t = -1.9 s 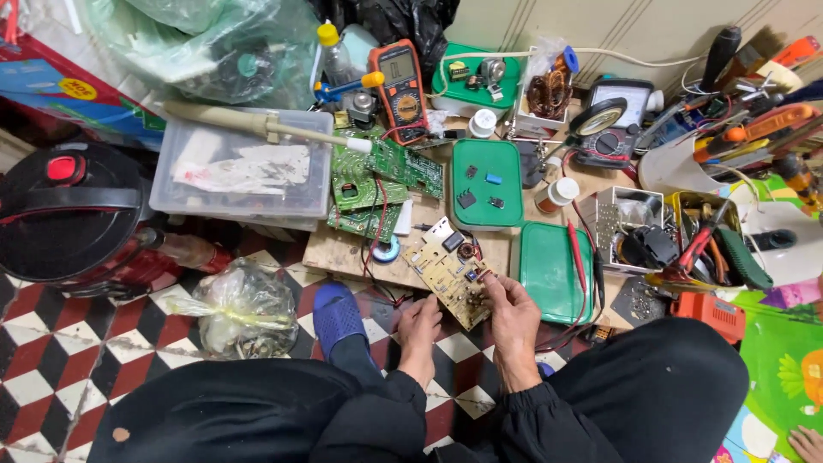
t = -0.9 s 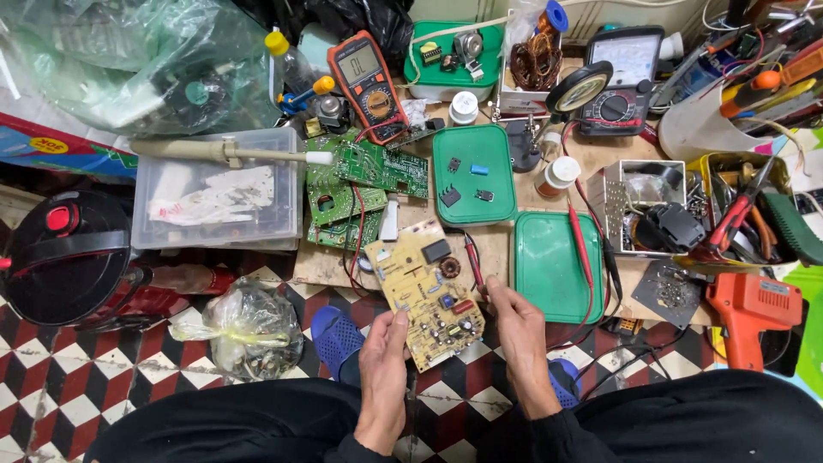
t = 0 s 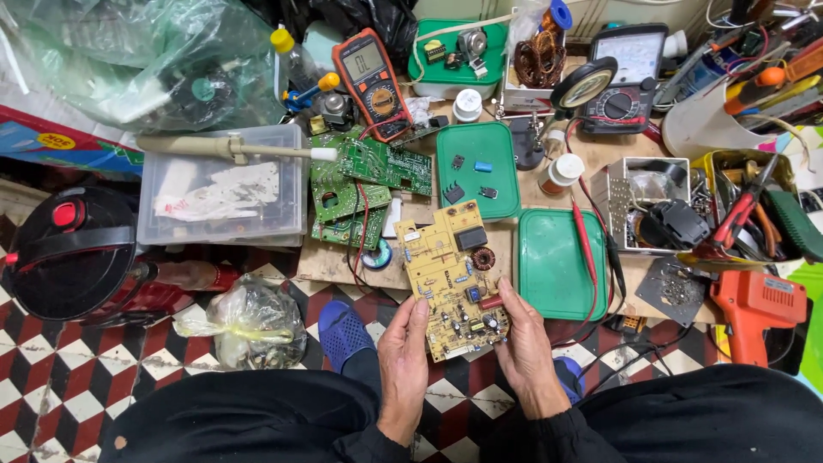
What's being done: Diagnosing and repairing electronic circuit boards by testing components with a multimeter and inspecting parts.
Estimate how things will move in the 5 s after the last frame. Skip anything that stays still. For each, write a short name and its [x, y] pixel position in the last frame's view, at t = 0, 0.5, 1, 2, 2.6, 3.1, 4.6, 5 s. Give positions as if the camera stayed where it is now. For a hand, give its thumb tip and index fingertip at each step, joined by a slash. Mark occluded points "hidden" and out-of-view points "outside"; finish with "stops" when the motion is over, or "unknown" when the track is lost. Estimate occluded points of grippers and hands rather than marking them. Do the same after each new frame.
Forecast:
yellow circuit board with green underside: [454, 279] [456, 279] [457, 280] [446, 286] [442, 291] stops
left hand: [423, 309]/[429, 294] [426, 309]/[431, 294] [426, 309]/[436, 295] [400, 283]/[405, 264] [387, 281]/[391, 269] [387, 283]/[389, 271] [386, 284]/[392, 269] [387, 281]/[398, 269]
right hand: [503, 284]/[483, 289] [505, 283]/[481, 278] [506, 283]/[482, 280] [502, 288]/[479, 291] [494, 295]/[476, 301] stops

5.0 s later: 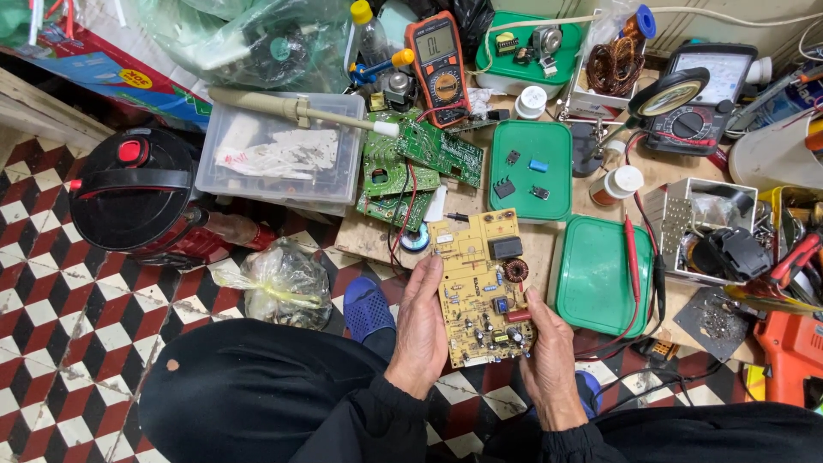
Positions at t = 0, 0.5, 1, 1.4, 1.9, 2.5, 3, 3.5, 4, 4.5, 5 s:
yellow circuit board with green underside: [482, 288] [482, 289] [483, 289] [485, 288] [481, 287] [487, 292] [486, 295] [486, 296] [485, 298] [483, 297] [507, 266]
small metal component: hidden hidden hidden hidden [563, 302] [557, 304] [559, 300] [544, 292] [543, 290] [534, 289] [534, 297]
left hand: [433, 266]/[442, 256] [433, 269]/[444, 260] [434, 269]/[446, 260] [445, 272]/[455, 256] [451, 277]/[458, 256] [455, 281]/[462, 260] [454, 282]/[464, 265] [455, 283]/[463, 267] [457, 285]/[464, 267] [460, 285]/[465, 267] [502, 289]/[521, 265]
right hand: [533, 296]/[513, 304] [534, 297]/[513, 300] [534, 296]/[513, 301] [534, 298]/[515, 296] [572, 301]/[570, 281] [572, 298]/[566, 284] [554, 302]/[554, 284] [558, 300]/[552, 288] [553, 303]/[550, 284] [549, 300]/[542, 285] [546, 308]/[541, 289]

